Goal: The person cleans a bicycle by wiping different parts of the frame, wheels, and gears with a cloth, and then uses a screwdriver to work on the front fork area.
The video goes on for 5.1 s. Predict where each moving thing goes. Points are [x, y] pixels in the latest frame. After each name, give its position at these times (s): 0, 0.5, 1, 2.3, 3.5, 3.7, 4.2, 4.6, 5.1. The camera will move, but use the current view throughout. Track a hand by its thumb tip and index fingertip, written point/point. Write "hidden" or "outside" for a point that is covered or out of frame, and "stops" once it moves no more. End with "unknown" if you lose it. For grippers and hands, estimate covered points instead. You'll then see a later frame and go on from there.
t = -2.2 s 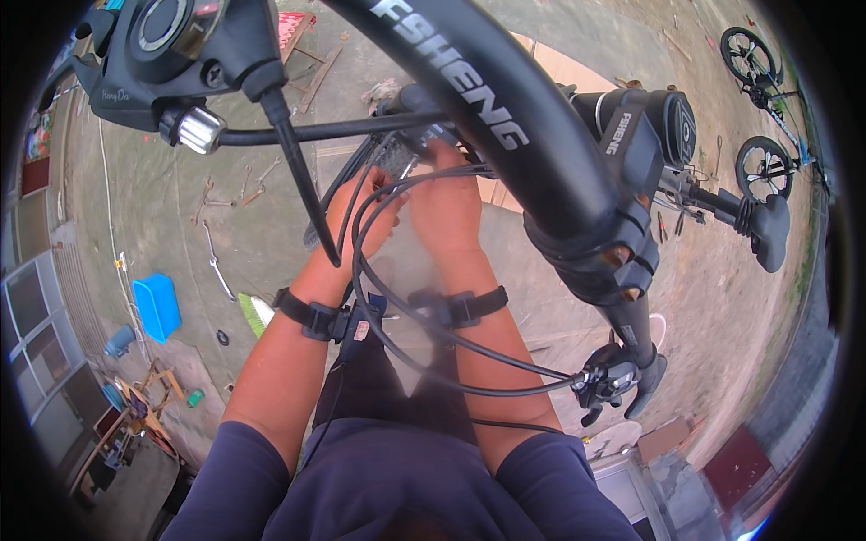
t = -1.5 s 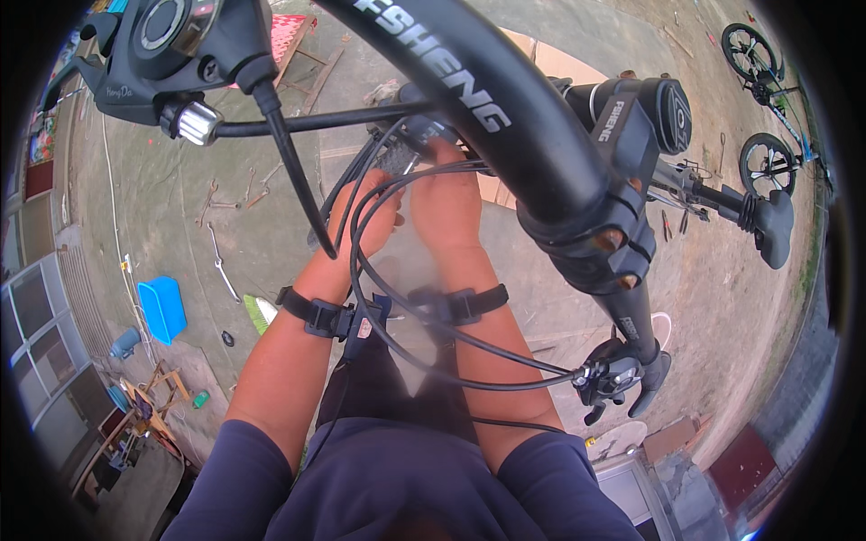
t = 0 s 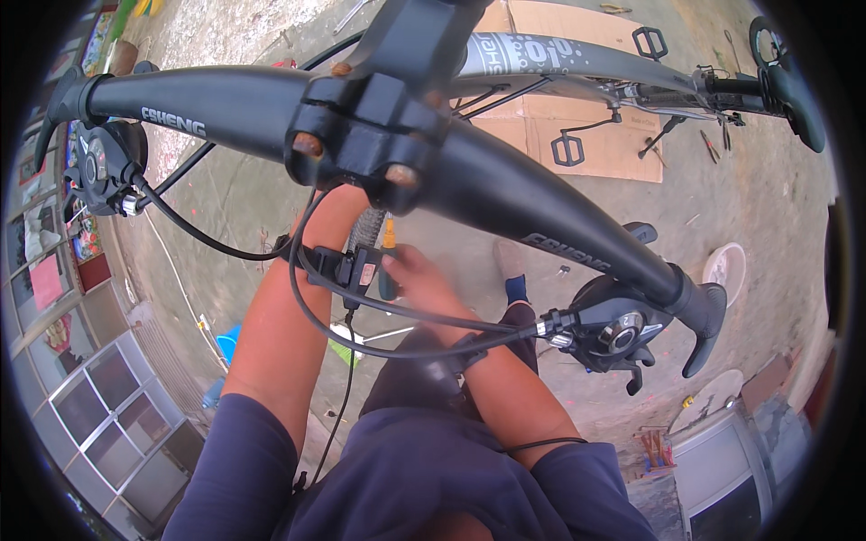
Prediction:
left hand: [409, 147]/[408, 128] [413, 149]/[402, 131] [392, 149]/[400, 131] [346, 134]/[381, 122] [347, 140]/[381, 125] [355, 145]/[382, 130] [369, 163]/[383, 145] [359, 224]/[354, 208] [380, 270]/[374, 257]
right hand: [382, 259]/[380, 253] [391, 256]/[383, 259] [400, 257]/[383, 266] [393, 263]/[367, 265] [386, 266]/[369, 262] [388, 265]/[370, 263] [350, 268]/[357, 252] [356, 255]/[359, 250] [423, 173]/[423, 138]

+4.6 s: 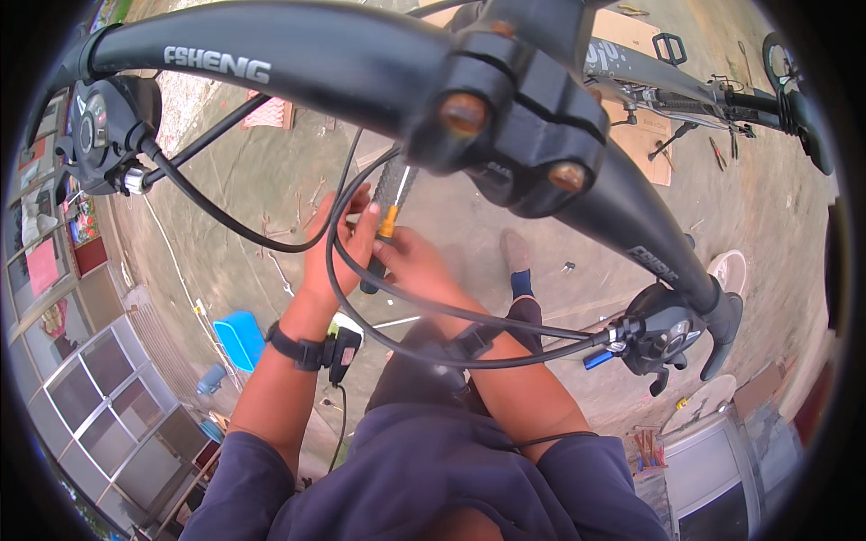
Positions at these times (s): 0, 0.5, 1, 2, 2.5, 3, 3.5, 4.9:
screwdriver with green and yellow handle: [388, 222] [401, 222] [409, 221] [409, 223] [403, 207] hidden hidden hidden
left hand: [374, 214]/[368, 197] [393, 262]/[385, 248] [404, 261]/[390, 248] [385, 256]/[398, 251] [419, 207]/[394, 195] [407, 190]/[398, 191] [405, 188]/[399, 194] [409, 185]/[400, 184]
right hand: [368, 246]/[371, 240] [444, 163]/[446, 126] [442, 146]/[434, 113] [449, 142]/[436, 112] [448, 143]/[438, 114] [443, 137]/[436, 119] [445, 145]/[434, 113] [447, 148]/[435, 120]

